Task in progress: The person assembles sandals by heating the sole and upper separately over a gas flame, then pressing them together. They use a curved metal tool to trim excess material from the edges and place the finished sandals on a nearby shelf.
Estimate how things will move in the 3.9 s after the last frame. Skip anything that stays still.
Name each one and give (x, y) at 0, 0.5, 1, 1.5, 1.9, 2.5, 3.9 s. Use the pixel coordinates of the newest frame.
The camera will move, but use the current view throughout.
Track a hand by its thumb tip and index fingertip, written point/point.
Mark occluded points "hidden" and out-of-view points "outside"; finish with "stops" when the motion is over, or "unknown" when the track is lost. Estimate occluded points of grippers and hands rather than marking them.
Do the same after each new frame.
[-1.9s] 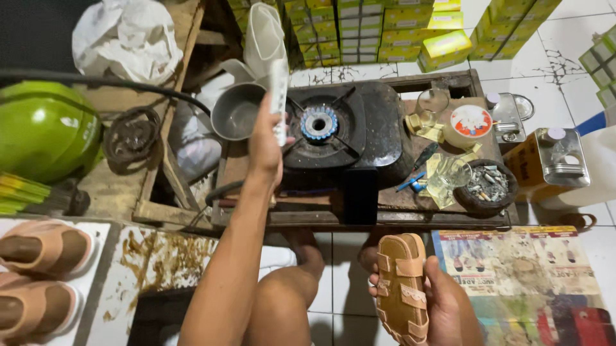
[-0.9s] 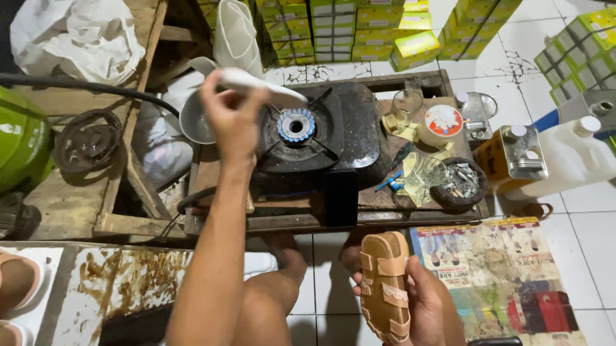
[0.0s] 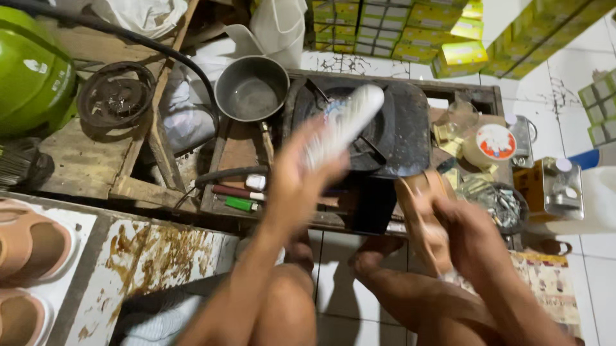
white rubber sandal sole: (342, 125) (369, 274) (353, 261) (325, 247) (330, 238) (333, 310) outside
tan sandal upper on a shoe last: (425, 221) (346, 84) (334, 75) (315, 68) (358, 107) (478, 338) outside
left hand: (345, 175)/(334, 135) (367, 256)/(379, 246) (350, 241)/(358, 227) (315, 225)/(328, 212) (318, 217)/(329, 205) (291, 281)/(329, 253) outside
right hand: (442, 199)/(420, 197) (336, 82)/(349, 65) (326, 75)/(345, 62) (300, 66)/(322, 60) (340, 90)/(364, 92) (527, 324)/(462, 290) outside

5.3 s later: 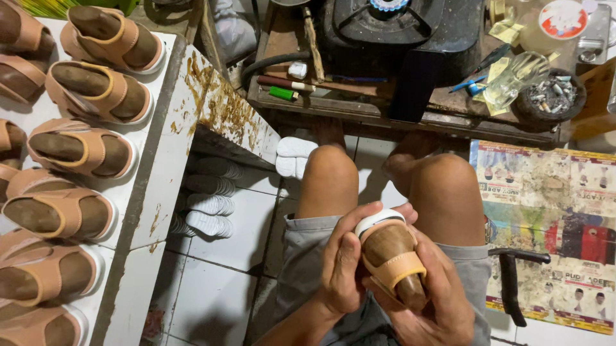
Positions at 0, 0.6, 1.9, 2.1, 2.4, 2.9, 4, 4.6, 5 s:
white rubber sandal sole: (378, 218) (377, 229) (397, 266) (429, 278) (440, 290) (407, 304) (413, 308) (404, 246) (411, 195)
tan sandal upper on a shoe last: (393, 259) (394, 271) (423, 300) (436, 328) (463, 332) outside (384, 322) (376, 265) (394, 172)
left hand: (347, 237)/(380, 205) (347, 250)/(380, 216) (370, 247)/(392, 232) (389, 315)/(413, 274) outside/(428, 283) (383, 311)/(406, 308) (380, 306)/(389, 276) (374, 247)/(379, 212) (420, 217)/(409, 157)
right hand: (368, 286)/(418, 247) (428, 279)/(410, 243) (410, 308)/(435, 275) (446, 340)/(442, 319) (514, 335)/(498, 279) outside/(437, 311) (431, 336)/(421, 279) (415, 317)/(421, 253) (411, 248)/(443, 207)

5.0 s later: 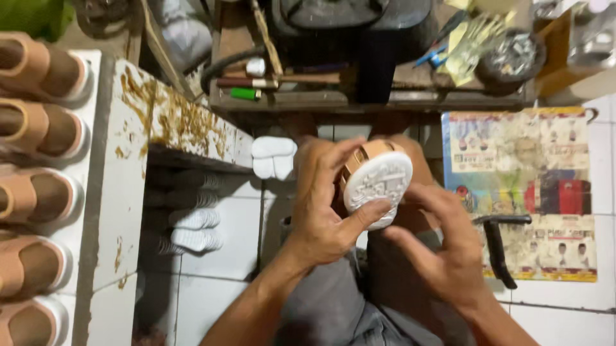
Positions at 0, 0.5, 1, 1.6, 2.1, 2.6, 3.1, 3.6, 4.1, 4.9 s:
white rubber sandal sole: (378, 185) (378, 172) (375, 232) (399, 259) (387, 239) (405, 257) (395, 233) (396, 239) stops
tan sandal upper on a shoe last: (358, 163) (384, 157) (373, 209) (372, 268) (377, 277) (401, 306) (377, 255) (376, 251) (375, 251) (376, 246)
dark curved-head cobbler's hammer: (493, 234) (493, 234) (493, 234) (493, 234) (493, 234) (493, 234) (508, 249) (475, 239) (488, 267) (500, 309)
left hand: (390, 206)/(371, 145) (404, 182)/(389, 138) (381, 238)/(382, 198) (340, 230)/(365, 211) (368, 269)/(377, 229) (434, 322)/(409, 258) (401, 268)/(375, 213) (371, 237)/(384, 210) (361, 233)/(386, 210) (358, 228)/(381, 204)
right hand: (389, 236)/(413, 191) (412, 185)/(411, 158) (432, 220)/(382, 236) (410, 269)/(403, 228) (408, 264)/(403, 235) (447, 266)/(454, 222) (482, 234)/(484, 225) (426, 244)/(410, 229) (437, 277)/(420, 261) (446, 310)/(427, 291)

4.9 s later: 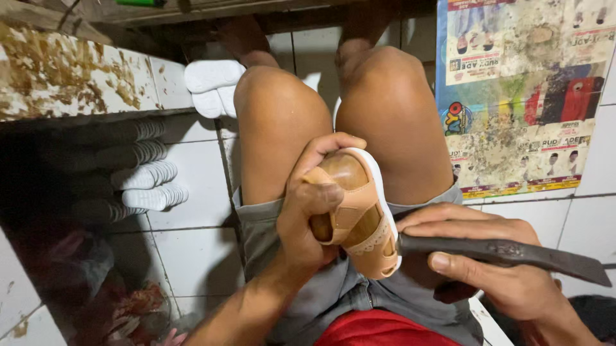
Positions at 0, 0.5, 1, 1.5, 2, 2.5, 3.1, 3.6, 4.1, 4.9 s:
white rubber sandal sole: (383, 200) (382, 196) (434, 289) (396, 204) (407, 217) (406, 225) (405, 214) (403, 209) (400, 199) (398, 192)
tan sandal upper on a shoe last: (356, 211) (352, 211) (397, 304) (377, 231) (368, 237) (367, 242) (368, 235) (366, 228) (362, 220) (362, 219)
dark curved-head cobbler's hammer: (502, 254) (514, 265) (553, 249) (514, 164) (509, 143) (510, 166) (515, 232) (518, 249) (508, 286) (506, 234)
left hand: (330, 194)/(359, 147) (301, 177)/(326, 143) (392, 315)/(406, 266) (400, 260)/(381, 212) (386, 243)/(384, 203) (382, 233)/(384, 203) (372, 211)/(376, 194) (368, 196)/(378, 184) (369, 197)/(377, 181) (374, 203)/(382, 189)
right hand: (440, 262)/(417, 237) (464, 269)/(422, 240) (518, 239)/(454, 219) (463, 197)/(416, 188) (467, 192)/(422, 187) (468, 222)/(421, 205) (450, 247)/(431, 224) (454, 259)/(433, 237) (441, 266)/(429, 237) (447, 241)/(426, 220)

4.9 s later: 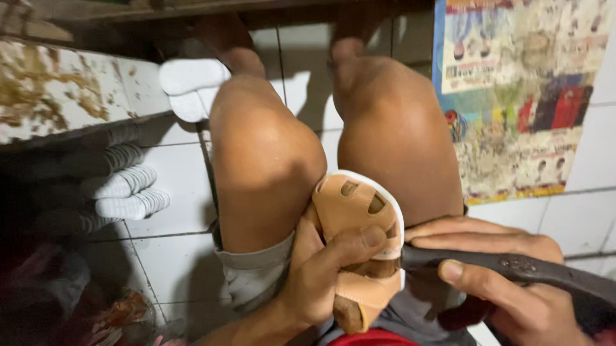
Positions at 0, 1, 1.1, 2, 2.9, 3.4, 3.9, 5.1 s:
white rubber sandal sole: (399, 221) (390, 202) (392, 204) (396, 220) (408, 230) (354, 154) (348, 144) (390, 154)
tan sandal upper on a shoe last: (361, 250) (369, 246) (371, 247) (391, 248) (394, 256) (310, 175) (314, 173) (351, 197)
dark curved-head cobbler's hammer: (512, 267) (523, 227) (532, 228) (533, 209) (547, 187) (495, 252) (494, 258) (517, 233)
left hand: (374, 234)/(381, 215) (394, 258)/(375, 217) (397, 262)/(379, 221) (410, 275)/(390, 231) (395, 282)/(394, 252) (312, 164)/(285, 118) (340, 166)/(242, 130) (399, 230)/(326, 140)
right hand: (446, 265)/(424, 241) (455, 248)/(427, 222) (462, 257)/(424, 234) (465, 246)/(434, 235) (485, 235)/(436, 217) (467, 244)/(430, 198) (431, 234)/(419, 201) (447, 249)/(421, 222)

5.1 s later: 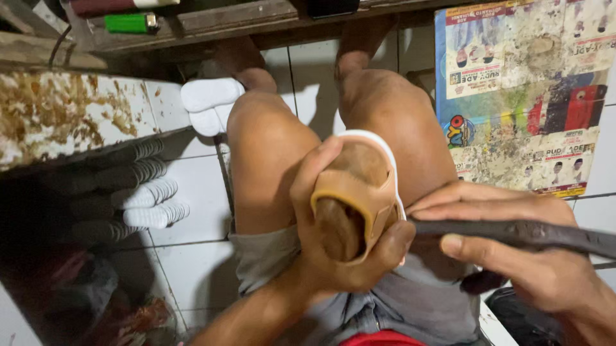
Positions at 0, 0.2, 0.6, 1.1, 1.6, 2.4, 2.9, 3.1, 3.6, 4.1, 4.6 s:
white rubber sandal sole: (390, 159) (390, 211) (375, 209) (381, 202) (385, 199) (384, 205) (383, 187) (380, 195) (424, 199) (467, 243) (446, 282)
tan sandal upper on a shoe last: (354, 200) (358, 234) (349, 234) (349, 226) (354, 227) (359, 235) (360, 225) (377, 254) (441, 252) (465, 296) (443, 326)
dark curved-head cobbler's hammer: (520, 233) (535, 236) (516, 256) (502, 241) (508, 215) (507, 216) (517, 212) (543, 174) (490, 141) outside outside
left hand: (400, 230)/(330, 147) (371, 276)/(321, 160) (338, 237)/(329, 160) (344, 230)/(350, 157) (365, 237)/(365, 166) (348, 229)/(358, 162) (383, 246)/(375, 186) (401, 319)/(390, 177) (496, 342)/(435, 174) outside/(490, 214) outside/(492, 291)
right hand: (452, 250)/(426, 224) (481, 248)/(440, 227) (452, 255)/(432, 227) (438, 261)/(413, 240) (444, 244)/(421, 226) (461, 227)/(421, 206) (444, 220)/(417, 200) (491, 189)/(459, 176) (459, 149)/(481, 110) (438, 319)/(511, 208) outside/(437, 241)

